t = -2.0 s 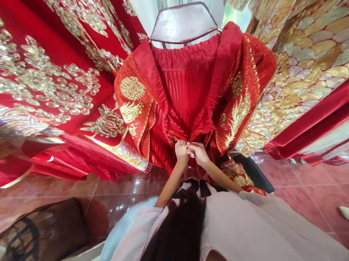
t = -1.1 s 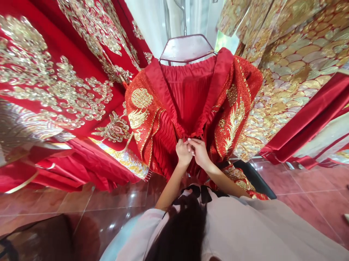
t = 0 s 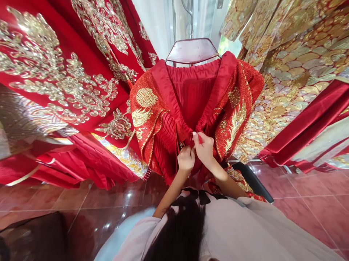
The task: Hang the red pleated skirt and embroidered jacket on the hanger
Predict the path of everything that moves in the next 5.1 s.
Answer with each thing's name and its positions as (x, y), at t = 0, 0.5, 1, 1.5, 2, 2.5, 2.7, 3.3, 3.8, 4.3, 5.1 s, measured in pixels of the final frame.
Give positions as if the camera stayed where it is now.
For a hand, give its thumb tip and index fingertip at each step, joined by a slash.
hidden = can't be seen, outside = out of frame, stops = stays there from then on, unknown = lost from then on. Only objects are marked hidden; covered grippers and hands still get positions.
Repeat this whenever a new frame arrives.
red pleated skirt: (194, 117) (190, 118) (191, 117) (193, 119) (193, 121) (193, 119) (192, 119) (192, 118) (192, 120) (193, 121) (197, 130)
left hand: (191, 149)/(192, 151) (188, 141)/(189, 144) (185, 146)/(188, 147) (195, 151)/(196, 153) (189, 137)/(190, 136) (188, 136)/(177, 128) (184, 139)/(179, 140) (151, 148)/(148, 145) (163, 148)/(161, 151) (197, 134)/(191, 143) (193, 125)/(185, 132)
right hand: (194, 136)/(194, 146) (199, 148)/(195, 151) (202, 145)/(206, 156) (190, 145)/(190, 149) (189, 147)/(188, 152) (187, 146)/(187, 152) (186, 147)/(186, 152) (187, 148)/(187, 155) (190, 145)/(189, 149) (200, 140)/(201, 146) (209, 126)/(206, 129)

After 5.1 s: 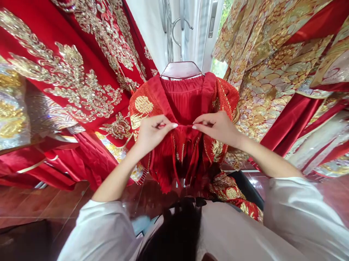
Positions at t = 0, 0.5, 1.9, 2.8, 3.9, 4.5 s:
left hand: (179, 126)/(172, 131) (143, 99)/(139, 102) (180, 113)/(180, 112) (155, 95)/(155, 96) (176, 96)/(174, 97) (167, 92)/(164, 95)
right hand: (192, 127)/(192, 130) (220, 107)/(221, 111) (192, 112)/(192, 108) (189, 111)/(189, 112) (177, 91)/(174, 94) (183, 93)/(184, 94)

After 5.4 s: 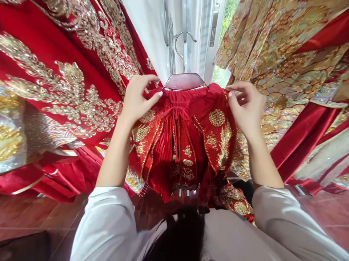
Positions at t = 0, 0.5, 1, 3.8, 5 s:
red pleated skirt: (183, 138) (183, 139) (185, 138) (189, 135) (185, 125)
red and gold embroidered jacket: (234, 201) (234, 201) (234, 201) (234, 201) (239, 212)
left hand: (163, 95)/(160, 89) (163, 92)/(151, 100) (164, 92)/(156, 102) (156, 86)/(145, 98) (210, 179)/(210, 176)
right hand: (226, 96)/(226, 91) (234, 110)/(241, 103) (256, 89)/(257, 101) (225, 84)/(233, 94) (232, 185)/(225, 179)

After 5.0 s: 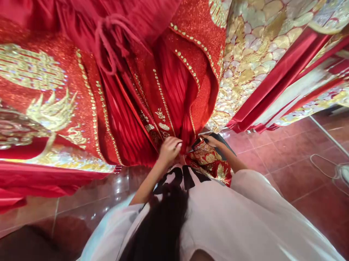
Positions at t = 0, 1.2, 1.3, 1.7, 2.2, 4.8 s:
red and gold embroidered jacket: (209, 159) (148, 160) (135, 160) (11, 168) (7, 136) hidden
left hand: (184, 144)/(183, 141) (120, 191)/(105, 163) (93, 201)/(53, 180) unknown
right hand: (204, 142)/(198, 139) (141, 103)/(127, 106) (96, 84)/(87, 92) outside/(28, 47) (36, 6)/(72, 42) unknown

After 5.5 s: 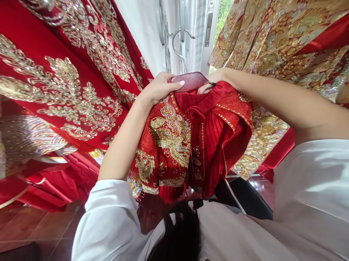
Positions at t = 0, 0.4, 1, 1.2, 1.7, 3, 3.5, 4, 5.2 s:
red and gold embroidered jacket: (165, 141) (164, 142) (169, 137) (169, 138) (172, 136) (177, 123) (173, 124) (179, 126) (188, 129)
wooden hanger with metal hook: (190, 80) (188, 81) (191, 77) (193, 81) (190, 82) (183, 81) stops
left hand: (185, 85)/(183, 87) (184, 80)/(181, 80) (210, 75)/(204, 79) (216, 78)/(210, 74) (223, 68)/(218, 74) (217, 107)/(231, 98) (221, 124)/(222, 114) (202, 137)/(204, 127) (169, 69)/(169, 61)

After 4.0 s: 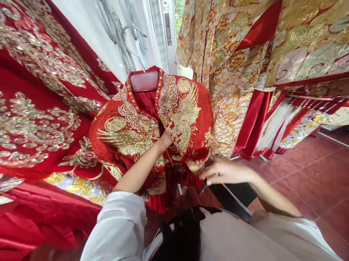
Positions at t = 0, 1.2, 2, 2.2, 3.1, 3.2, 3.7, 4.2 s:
red and gold embroidered jacket: (155, 127) (165, 128) (162, 129) (160, 128) (161, 129) (161, 128) (161, 130) (163, 131)
left hand: (180, 134)/(181, 124) (126, 68)/(126, 60) (124, 79)/(117, 92) (123, 65)/(117, 83) (123, 75)/(116, 89) (123, 75)/(117, 89) (126, 94)/(118, 101) (108, 100)/(114, 107)
right hand: (206, 173)/(198, 173) (217, 125)/(226, 124) (168, 77)/(176, 85) (170, 67)/(174, 83) (165, 74)/(168, 86) (165, 77)/(168, 88) (179, 90)/(176, 91) (184, 96)/(187, 97)

